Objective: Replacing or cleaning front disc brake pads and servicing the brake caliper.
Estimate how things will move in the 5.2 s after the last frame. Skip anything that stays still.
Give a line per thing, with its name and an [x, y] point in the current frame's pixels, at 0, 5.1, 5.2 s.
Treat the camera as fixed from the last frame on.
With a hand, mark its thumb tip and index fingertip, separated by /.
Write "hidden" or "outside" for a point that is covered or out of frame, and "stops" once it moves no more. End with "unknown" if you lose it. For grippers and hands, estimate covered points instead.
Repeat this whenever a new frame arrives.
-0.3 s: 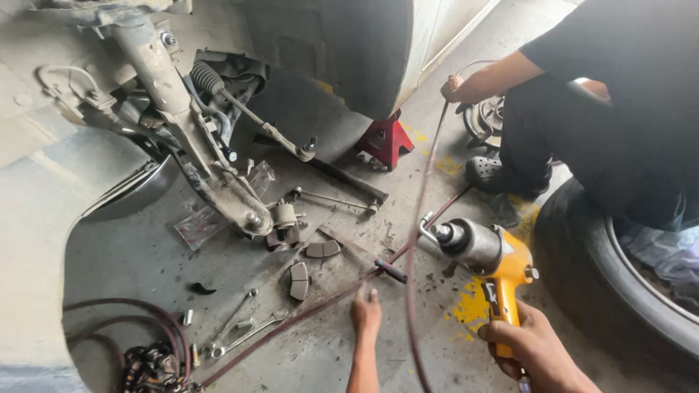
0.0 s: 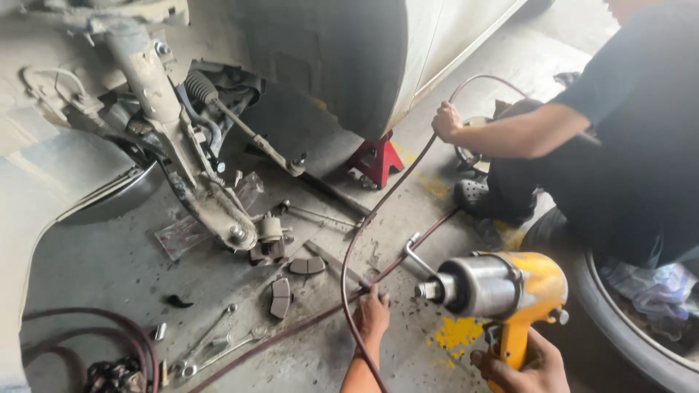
yellow pneumatic impact wrench: [516, 293] outside outside
metal file with red and black handle: [344, 271] hidden outside
right hand: [481, 357]/[491, 329] outside outside

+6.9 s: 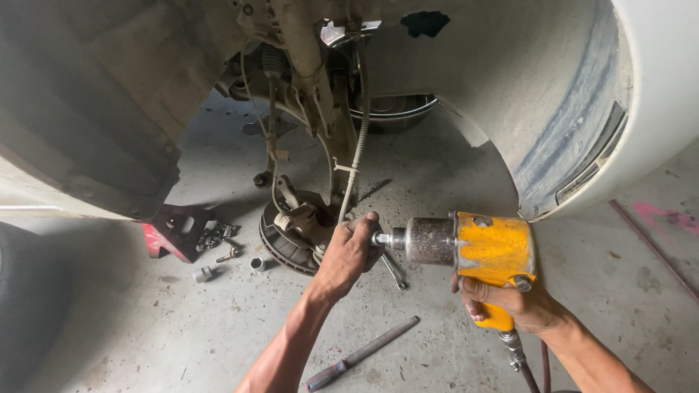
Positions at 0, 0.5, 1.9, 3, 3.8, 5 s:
yellow pneumatic impact wrench: [486, 251] [480, 249] [383, 204] [390, 205] [387, 207] [413, 182]
dark red air hose: [530, 378] [523, 388] [583, 285] [562, 287] [568, 295] [524, 267]
left hand: [370, 214]/[374, 248] [362, 217]/[374, 244] [356, 251]/[350, 201] [355, 248]/[357, 212] [359, 249]/[363, 212] [375, 209]/[380, 189]
right hand: [464, 285]/[460, 284] [459, 283]/[454, 289] [394, 248]/[425, 231] [402, 195]/[425, 213] [399, 236]/[415, 165] [434, 205]/[433, 158]

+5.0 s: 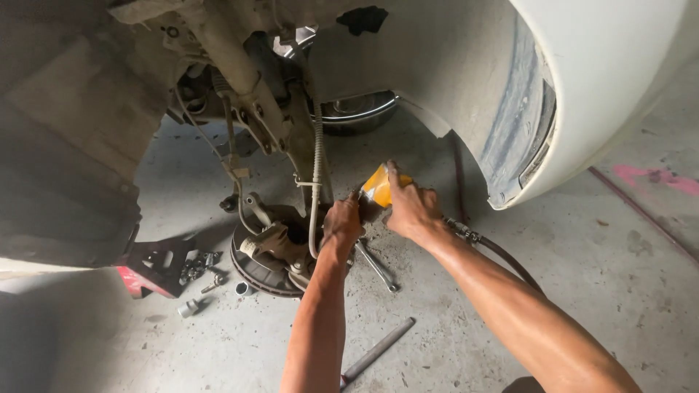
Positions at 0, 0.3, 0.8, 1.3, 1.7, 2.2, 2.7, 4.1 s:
yellow pneumatic impact wrench: [380, 189] [372, 192] [380, 194] [454, 231] [470, 261] [492, 260] stops
dark red air hose: [509, 259] [513, 264] [504, 262] [463, 296] [442, 215] stops
brake caliper with hose: [306, 265] [306, 265] [306, 265] [306, 265] [306, 265] [321, 268] [351, 253] [342, 256]
small chrome socket: hidden hidden hidden [406, 250] [443, 296] hidden hidden [458, 298]
left hand: [350, 220]/[353, 198] [354, 225]/[352, 206] [354, 229]/[356, 213] [365, 226]/[364, 220] [429, 257]/[423, 243] [234, 330]/[238, 333] [232, 292]/[235, 293] [312, 282]/[308, 279]
right hand: [407, 208]/[397, 161] [399, 208]/[386, 165] [389, 209]/[394, 166] [449, 231]/[473, 206] [464, 249]/[476, 231] [315, 273]/[327, 271] [325, 333]/[327, 324] [333, 262]/[332, 259]

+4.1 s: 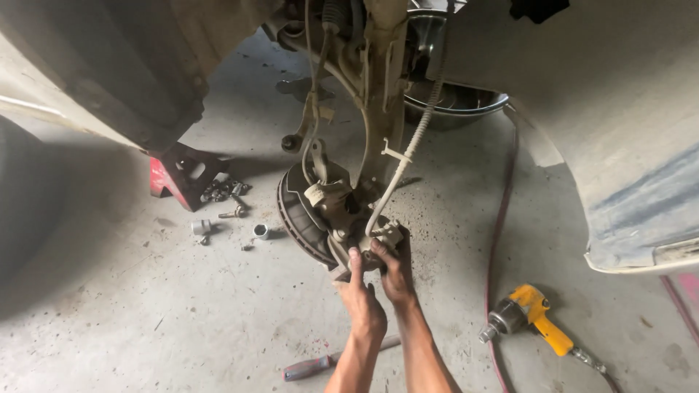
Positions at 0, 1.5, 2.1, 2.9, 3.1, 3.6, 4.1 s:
brake caliper with hose: [382, 239] [401, 239] [394, 236] [398, 235] [399, 235] [407, 230] [408, 235]
brake rotor and steering knuckle assembly: [322, 213] [335, 223] [327, 218] [333, 217] [333, 217] [334, 221] [341, 211]
left hand: [356, 253]/[346, 247] [382, 274]/[372, 273] [368, 267]/[366, 267] [378, 265]/[374, 263] [381, 262]/[379, 255] [391, 258]/[387, 251] [340, 224]/[297, 213]
right hand: [376, 242]/[372, 237] [396, 243]/[401, 225] [388, 244]/[392, 226] [380, 250]/[412, 223] [388, 245]/[411, 220] [398, 244]/[414, 216] [393, 254]/[396, 249]

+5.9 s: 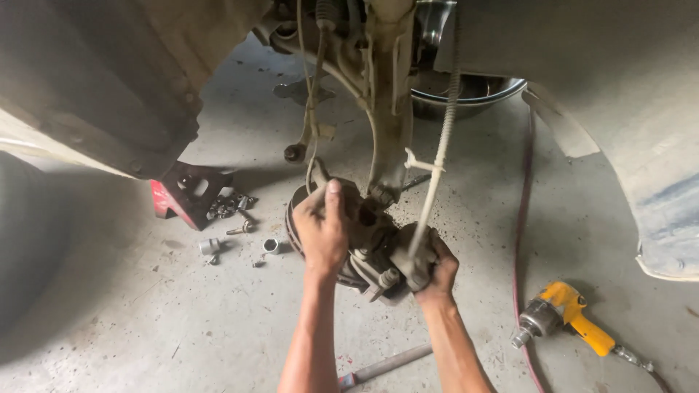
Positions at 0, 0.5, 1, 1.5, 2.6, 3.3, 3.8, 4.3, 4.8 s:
brake rotor and steering knuckle assembly: [344, 233] [344, 232] [353, 231] [350, 227] [350, 228] [349, 223] [346, 225] [348, 224] [344, 218]
left hand: [337, 184]/[349, 206] [339, 179]/[356, 200] [337, 179]/[349, 200] [327, 175]/[338, 201] [320, 167]/[331, 187] [318, 171]/[327, 194] [317, 169]/[323, 187] [313, 164]/[324, 178] [313, 161]/[322, 176]
right hand: [433, 235]/[423, 243] [408, 261]/[417, 233] [396, 260]/[426, 232] [402, 256]/[413, 235] [406, 273]/[423, 234] [410, 267]/[414, 240] [418, 272]/[420, 236] stops

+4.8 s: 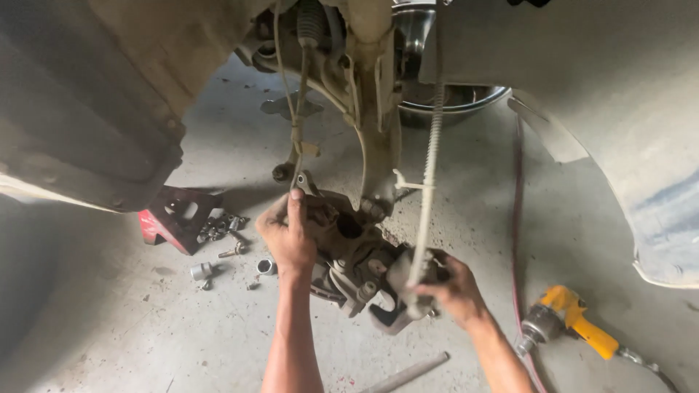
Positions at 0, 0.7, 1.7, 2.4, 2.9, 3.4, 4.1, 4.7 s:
brake caliper with hose: [413, 278] [464, 243] [457, 219] stops
left hand: [299, 188]/[310, 202] [297, 191]/[308, 200] [308, 190]/[316, 197] [306, 188]/[311, 207] [311, 189]/[314, 206] [312, 195]/[316, 206] [372, 296]/[357, 254] [382, 303]/[362, 274]
right hand: [413, 291]/[426, 262] [467, 228]/[472, 239] [390, 292]/[371, 271] [376, 283]/[368, 269] [378, 279]/[380, 263] [361, 287]/[386, 246] [370, 287]/[385, 255] [424, 280]/[432, 262]

